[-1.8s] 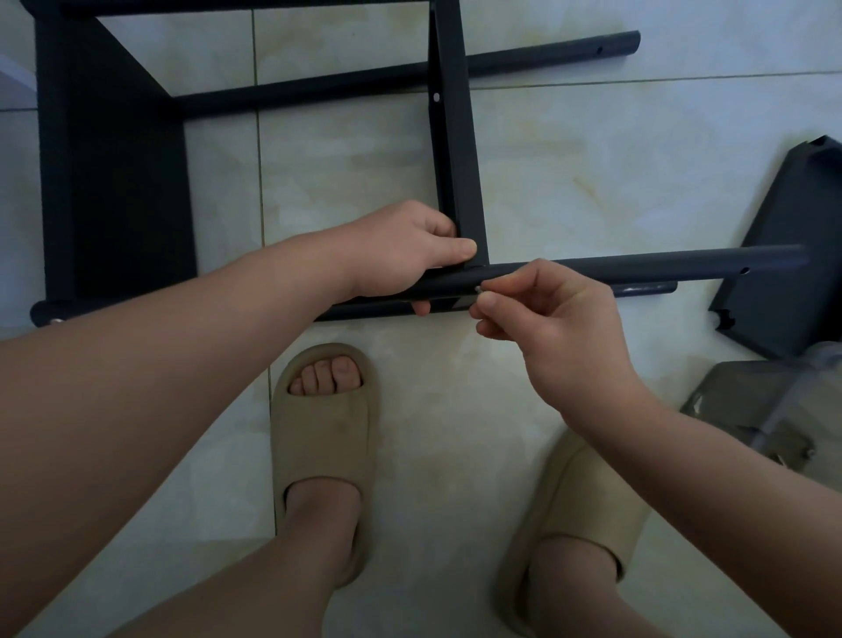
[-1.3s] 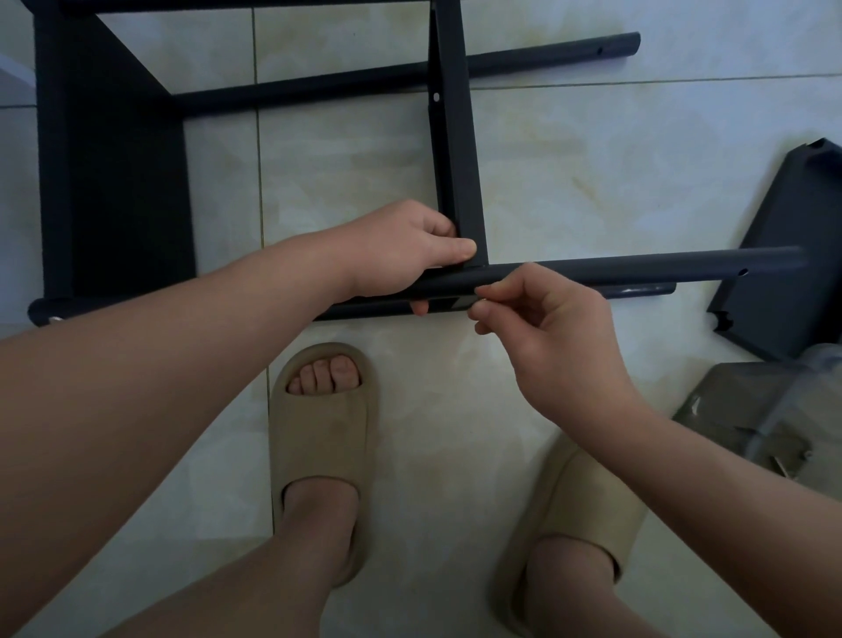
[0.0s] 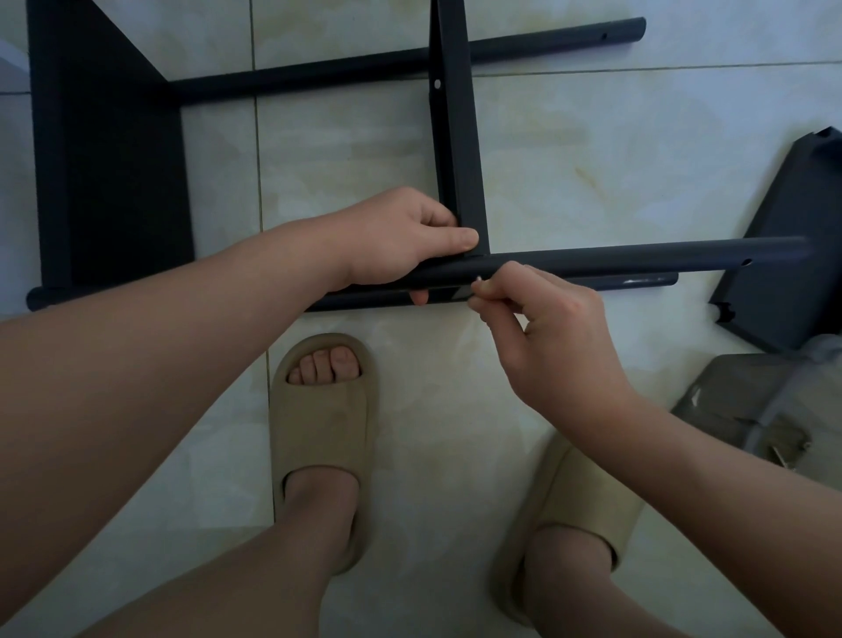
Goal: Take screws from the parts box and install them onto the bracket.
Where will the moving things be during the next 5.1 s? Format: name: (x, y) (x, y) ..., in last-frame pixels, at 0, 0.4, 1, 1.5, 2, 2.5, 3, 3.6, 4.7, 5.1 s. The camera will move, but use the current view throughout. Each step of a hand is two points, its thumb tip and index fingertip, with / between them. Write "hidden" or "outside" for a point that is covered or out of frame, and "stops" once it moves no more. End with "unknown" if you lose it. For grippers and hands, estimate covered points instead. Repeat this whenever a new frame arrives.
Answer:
translucent plastic parts box: (774, 414) (774, 414) (774, 414) (774, 414) outside outside outside outside (826, 509) (826, 509)
left hand: (477, 233)/(456, 269) (479, 233)/(458, 267) (485, 217)/(458, 234) (784, 325)/(758, 257) (784, 436)/(751, 378) (768, 431)/(758, 405) (767, 430)/(763, 406) (771, 430)/(772, 414) outside (611, 172)/(615, 221)
right hand: (484, 292)/(490, 305) (481, 290)/(486, 295) (472, 280)/(533, 270) (772, 424)/(792, 312) (801, 461)/(797, 414) (712, 428)/(709, 416) (726, 436)/(719, 433) (746, 449)/(724, 434) outside (711, 211)/(688, 179)

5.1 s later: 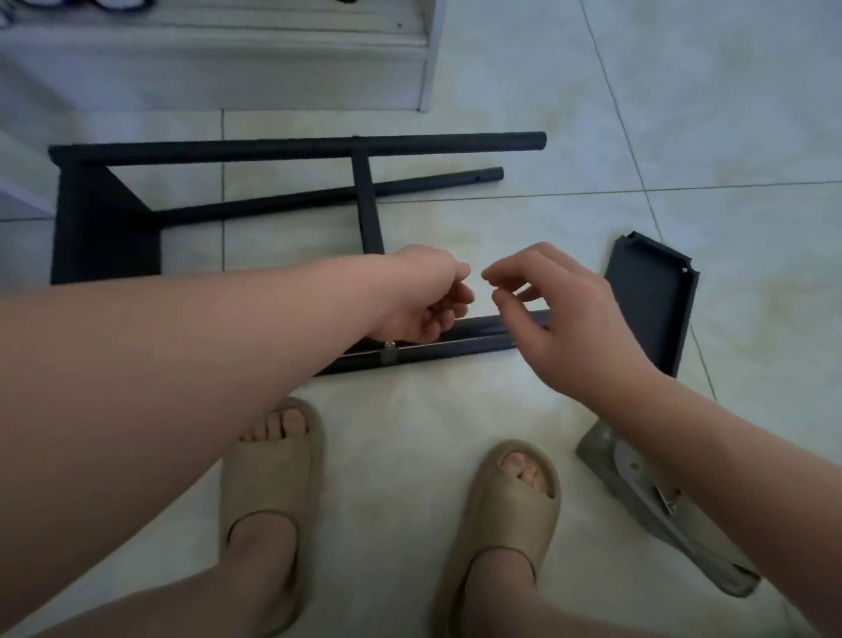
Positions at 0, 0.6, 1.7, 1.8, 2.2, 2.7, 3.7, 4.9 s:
black metal shelf rack: (370, 230) (379, 240) (405, 274) stops
left hand: (463, 272)/(466, 301) (383, 271)/(372, 296) (393, 330)/(383, 351) (380, 336)/(386, 351) (358, 350)/(384, 342) (375, 324)/(378, 333) (387, 372)/(396, 368) (388, 373)/(395, 374)
right hand: (501, 294)/(487, 278) (391, 343)/(423, 339) (384, 388)/(400, 276) (385, 387)/(399, 281) (385, 385)/(395, 294) stops

